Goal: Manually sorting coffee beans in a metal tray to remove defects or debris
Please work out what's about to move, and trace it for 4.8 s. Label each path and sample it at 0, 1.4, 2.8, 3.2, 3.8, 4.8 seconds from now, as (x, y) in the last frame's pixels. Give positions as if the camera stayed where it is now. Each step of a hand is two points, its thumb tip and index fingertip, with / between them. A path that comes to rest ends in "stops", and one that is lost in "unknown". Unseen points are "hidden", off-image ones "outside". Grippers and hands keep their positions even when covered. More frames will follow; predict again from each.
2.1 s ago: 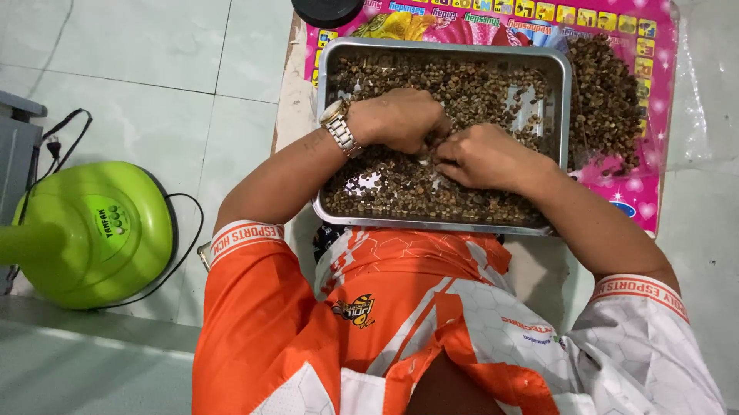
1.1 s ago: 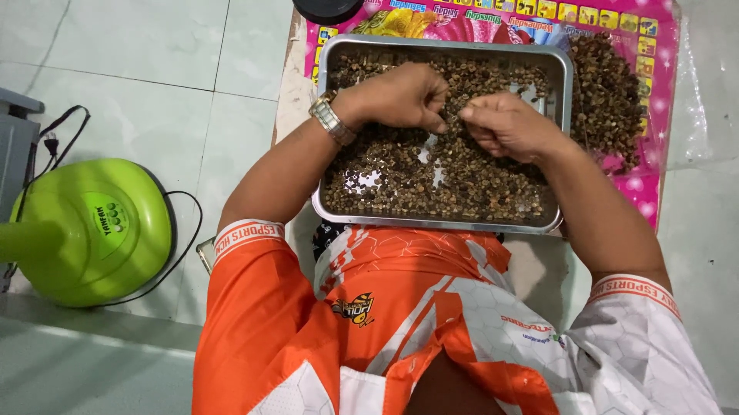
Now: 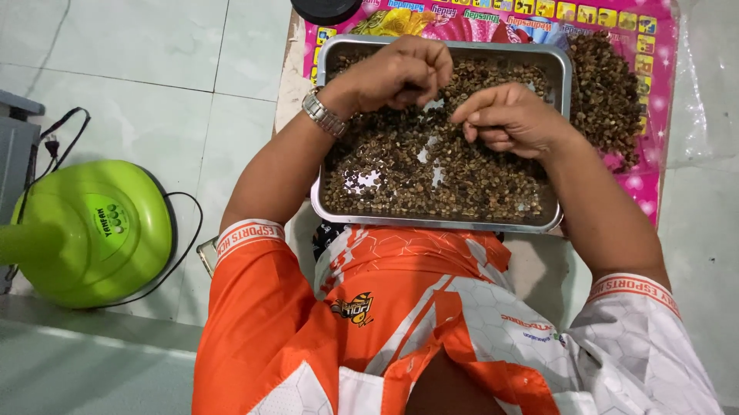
left hand: (432, 80)/(440, 84) (437, 124)/(432, 119) (638, 40)/(630, 63) unknown
right hand: (473, 119)/(457, 116) (475, 96)/(495, 119) (723, 60)/(686, 36) (623, 66)/(618, 52) (448, 152)/(456, 111) (470, 99)/(452, 105)

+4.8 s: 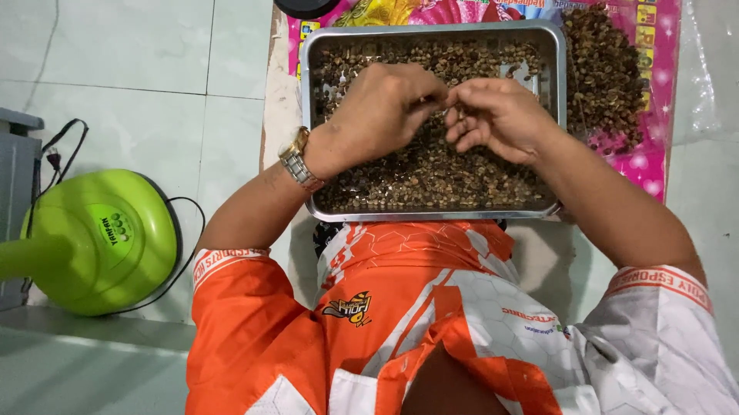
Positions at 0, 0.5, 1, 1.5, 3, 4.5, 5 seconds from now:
left hand: (429, 99)/(440, 101) (418, 93)/(417, 83) (379, 97)/(382, 87) (378, 172)/(382, 159) (389, 176)/(387, 171) (386, 132)/(399, 108) (372, 90)/(380, 85)
right hand: (464, 90)/(446, 98) (499, 85)/(485, 71) (618, 62)/(599, 41) (488, 140)/(495, 123) (424, 185)/(423, 160) (612, 78)/(592, 53) (457, 112)/(462, 81)

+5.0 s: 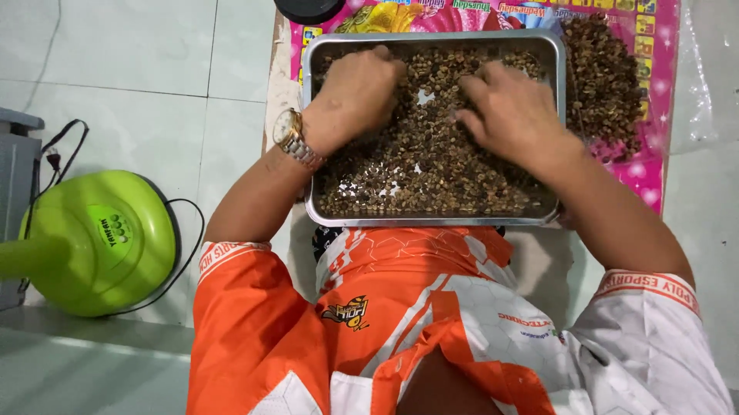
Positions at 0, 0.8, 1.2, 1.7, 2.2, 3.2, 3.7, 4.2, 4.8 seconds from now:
left hand: (376, 88)/(384, 83) (393, 93)/(400, 100) (385, 101)/(396, 94) (401, 135)/(403, 130) (399, 99)/(411, 96) (392, 117)/(403, 96) (405, 119)/(410, 103) (408, 123)/(409, 118) (404, 130)/(408, 128)
right hand: (459, 112)/(466, 82) (451, 113)/(452, 107) (450, 123)/(447, 104) (452, 125)/(456, 121) (455, 117)/(454, 109) (449, 115)/(454, 114) (448, 130)/(451, 101) (445, 139)/(453, 132) (443, 148)/(446, 127)

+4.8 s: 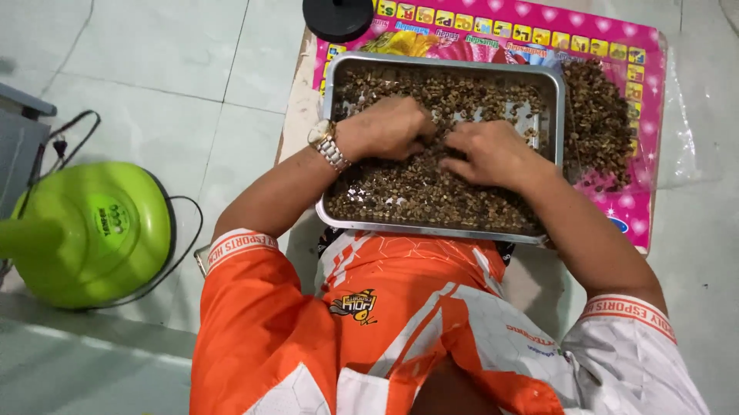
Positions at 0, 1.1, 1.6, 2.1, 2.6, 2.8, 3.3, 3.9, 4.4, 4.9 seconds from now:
left hand: (413, 144)/(417, 141) (424, 144)/(423, 143) (424, 136)/(426, 130) (422, 145)/(420, 145) (419, 124)/(424, 126) (422, 126)/(426, 128) (421, 133)/(427, 131) (422, 144)/(427, 138) (412, 159)/(412, 155) (436, 138)/(426, 138)
right hand: (448, 163)/(452, 145) (458, 149)/(461, 151) (439, 179)/(442, 161) (461, 132)/(465, 141) (471, 114)/(473, 132) (472, 116)/(475, 134) (470, 116)/(478, 129) (458, 130)/(459, 132) (448, 172)/(447, 164) (466, 128)/(469, 135)

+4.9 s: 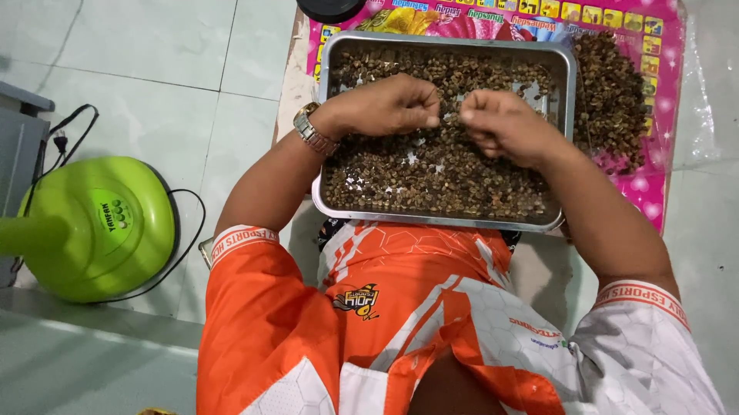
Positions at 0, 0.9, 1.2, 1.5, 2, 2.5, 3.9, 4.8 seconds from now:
left hand: (434, 126)/(424, 126) (428, 134)/(422, 130) (415, 159)/(415, 148) (418, 142)/(415, 147) (422, 152)/(421, 144) (423, 113)/(423, 119) (410, 155)/(408, 155) (425, 139)/(420, 138)
right hand: (465, 115)/(469, 122) (453, 140)/(445, 125) (448, 163)/(441, 147) (448, 153)/(446, 151) (469, 120)/(469, 121) (448, 156)/(448, 153) (453, 143)/(450, 135) (461, 125)/(465, 130)

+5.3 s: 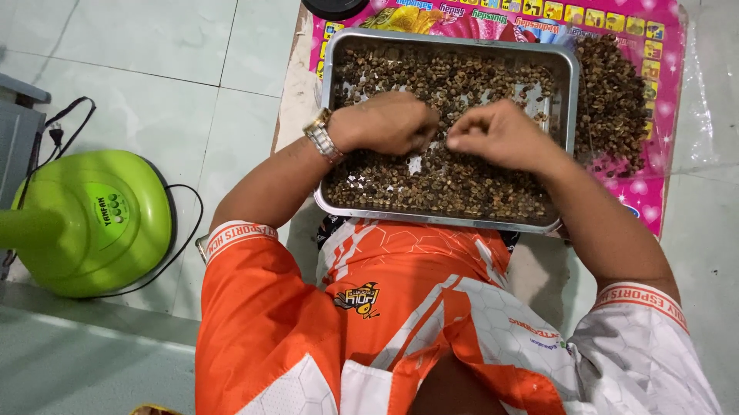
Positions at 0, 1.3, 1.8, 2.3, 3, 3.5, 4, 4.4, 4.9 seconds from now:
left hand: (425, 140)/(419, 143) (423, 162)/(425, 147) (408, 156)/(411, 153) (421, 132)/(418, 138) (416, 137)/(413, 142) (421, 144)/(413, 139) (412, 171)/(418, 162) (420, 146)/(417, 146) (415, 143)/(425, 123)
right hand: (456, 139)/(458, 141) (458, 132)/(460, 136) (449, 162)/(447, 156) (444, 176)/(442, 153) (441, 171)/(441, 147) (443, 155)/(445, 152) (459, 122)/(468, 134) (439, 165)/(441, 155) (444, 159)/(446, 144)

